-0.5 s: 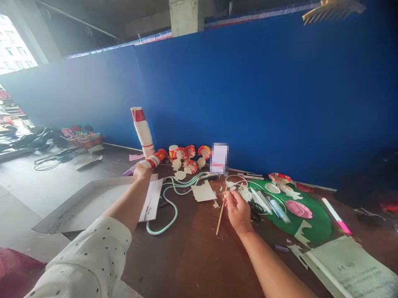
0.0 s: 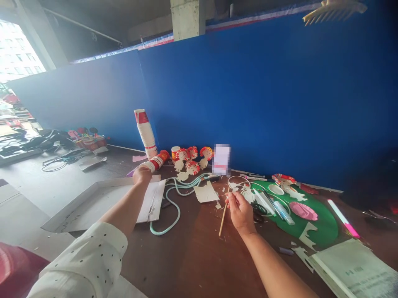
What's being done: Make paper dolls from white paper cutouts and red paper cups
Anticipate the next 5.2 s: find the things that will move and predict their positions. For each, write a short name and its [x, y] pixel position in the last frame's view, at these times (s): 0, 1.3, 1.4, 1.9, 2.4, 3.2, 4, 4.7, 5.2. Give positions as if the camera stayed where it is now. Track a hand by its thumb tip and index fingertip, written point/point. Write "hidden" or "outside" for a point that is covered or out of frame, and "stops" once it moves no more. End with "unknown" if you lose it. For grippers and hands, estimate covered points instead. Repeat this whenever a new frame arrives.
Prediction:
red and white paper cup: [157, 161] [156, 163] [156, 164] [155, 163] [156, 163] [156, 163] [147, 164] [235, 194] [239, 207]
short stack of red paper cups: [150, 166] [149, 167] [149, 167] [149, 167] [150, 166] [150, 167] [141, 167] [223, 199] [224, 212]
left hand: [152, 171]/[150, 171] [151, 174]/[150, 174] [151, 173]/[150, 174] [151, 173]/[152, 174] [153, 173]/[152, 173] [154, 172]/[151, 171] [144, 170]/[145, 171] [226, 206]/[225, 206] [233, 219]/[226, 228]
right hand: [230, 193]/[225, 196] [228, 193]/[225, 197] [228, 193]/[225, 197] [228, 193]/[225, 197] [227, 193]/[224, 197] [227, 194]/[224, 197] [226, 194]/[224, 197] [235, 192]/[231, 187] [251, 185]/[245, 190]

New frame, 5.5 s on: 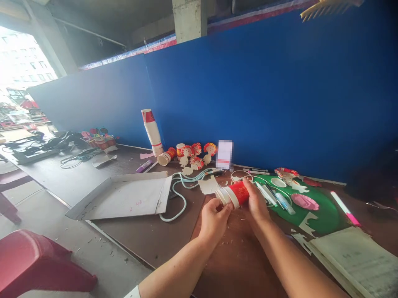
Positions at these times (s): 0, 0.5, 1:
red and white paper cup: [237, 195] [246, 193] [248, 194]
short stack of red paper cups: [225, 197] [161, 162] hidden
left hand: [233, 205]/[230, 211] [162, 164]/[161, 168] unknown
right hand: [250, 178]/[245, 182] [257, 178]/[249, 181] [261, 178]/[249, 183]

